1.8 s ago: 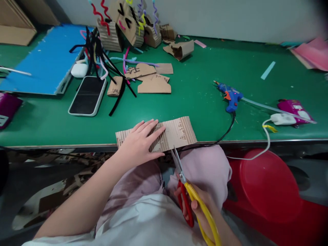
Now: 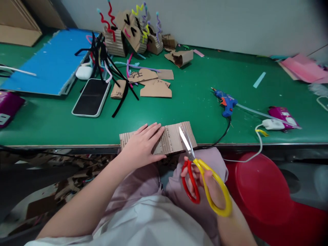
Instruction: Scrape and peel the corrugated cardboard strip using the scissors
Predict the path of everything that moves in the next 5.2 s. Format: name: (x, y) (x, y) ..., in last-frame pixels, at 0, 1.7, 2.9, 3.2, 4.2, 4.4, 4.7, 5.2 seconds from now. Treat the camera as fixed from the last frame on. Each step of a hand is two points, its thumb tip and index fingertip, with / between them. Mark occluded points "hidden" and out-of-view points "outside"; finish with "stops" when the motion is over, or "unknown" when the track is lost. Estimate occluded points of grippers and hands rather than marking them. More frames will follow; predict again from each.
red and yellow scissors: (195, 164) (193, 185) (183, 157) (179, 148) (194, 181) (193, 180) (192, 179) (190, 169)
right hand: (208, 169)/(187, 169) (198, 199)/(189, 185) (185, 158)/(180, 157) (180, 146)/(178, 146) (197, 193)/(192, 176) (199, 192)/(192, 175) (194, 189)/(191, 174) (195, 170)/(188, 166)

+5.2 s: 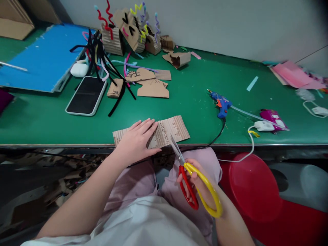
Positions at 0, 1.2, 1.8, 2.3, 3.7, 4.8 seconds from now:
red and yellow scissors: (186, 169) (185, 148) (194, 178) (193, 179) (184, 157) (194, 172)
right hand: (191, 169)/(184, 165) (191, 149)/(184, 145) (194, 187)/(192, 172) (193, 189)/(191, 173) (187, 157)/(182, 154) (201, 178)/(191, 167)

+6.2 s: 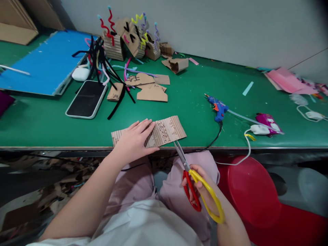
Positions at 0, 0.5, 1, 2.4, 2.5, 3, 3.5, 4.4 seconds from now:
red and yellow scissors: (190, 174) (190, 170) (183, 155) (194, 175) (193, 175) (193, 174) (191, 173) (181, 152)
right hand: (197, 180)/(188, 169) (194, 172)/(189, 164) (185, 153)/(181, 153) (202, 176)/(192, 170) (199, 176)/(191, 170) (199, 178)/(191, 170) (197, 177)/(188, 170) (182, 149)/(179, 150)

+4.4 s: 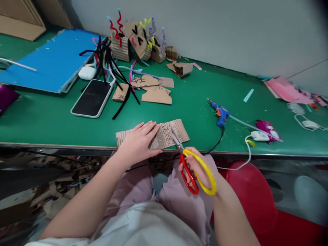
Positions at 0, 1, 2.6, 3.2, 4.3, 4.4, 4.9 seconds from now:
red and yellow scissors: (185, 155) (201, 179) (196, 180) (197, 181) (194, 172) (193, 170) (188, 155)
right hand: (187, 153)/(183, 153) (223, 200)/(198, 171) (222, 206)/(194, 173) (223, 207)/(194, 174) (207, 179)/(193, 177) (207, 175)/(192, 174) (196, 152)/(184, 157)

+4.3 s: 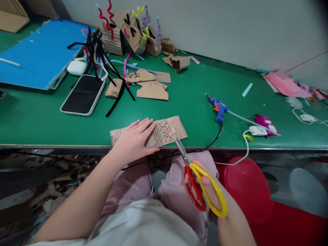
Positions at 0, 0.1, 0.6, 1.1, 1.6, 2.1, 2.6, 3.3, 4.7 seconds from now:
red and yellow scissors: (191, 169) (190, 167) (185, 152) (182, 139) (202, 173) (197, 176) (195, 172) (188, 155) (201, 176)
right hand: (204, 176)/(190, 174) (204, 172)/(189, 171) (193, 149)/(181, 154) (189, 130)/(176, 145) (228, 189)/(196, 162) (219, 191)/(190, 165) (217, 184)/(188, 161) (202, 151)/(183, 144) (225, 189)/(192, 165)

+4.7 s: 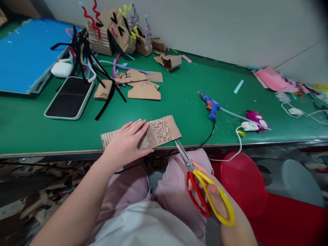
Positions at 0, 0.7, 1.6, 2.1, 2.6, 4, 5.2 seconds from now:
red and yellow scissors: (194, 175) hidden (184, 159) (177, 140) (187, 159) (181, 164) (179, 162)

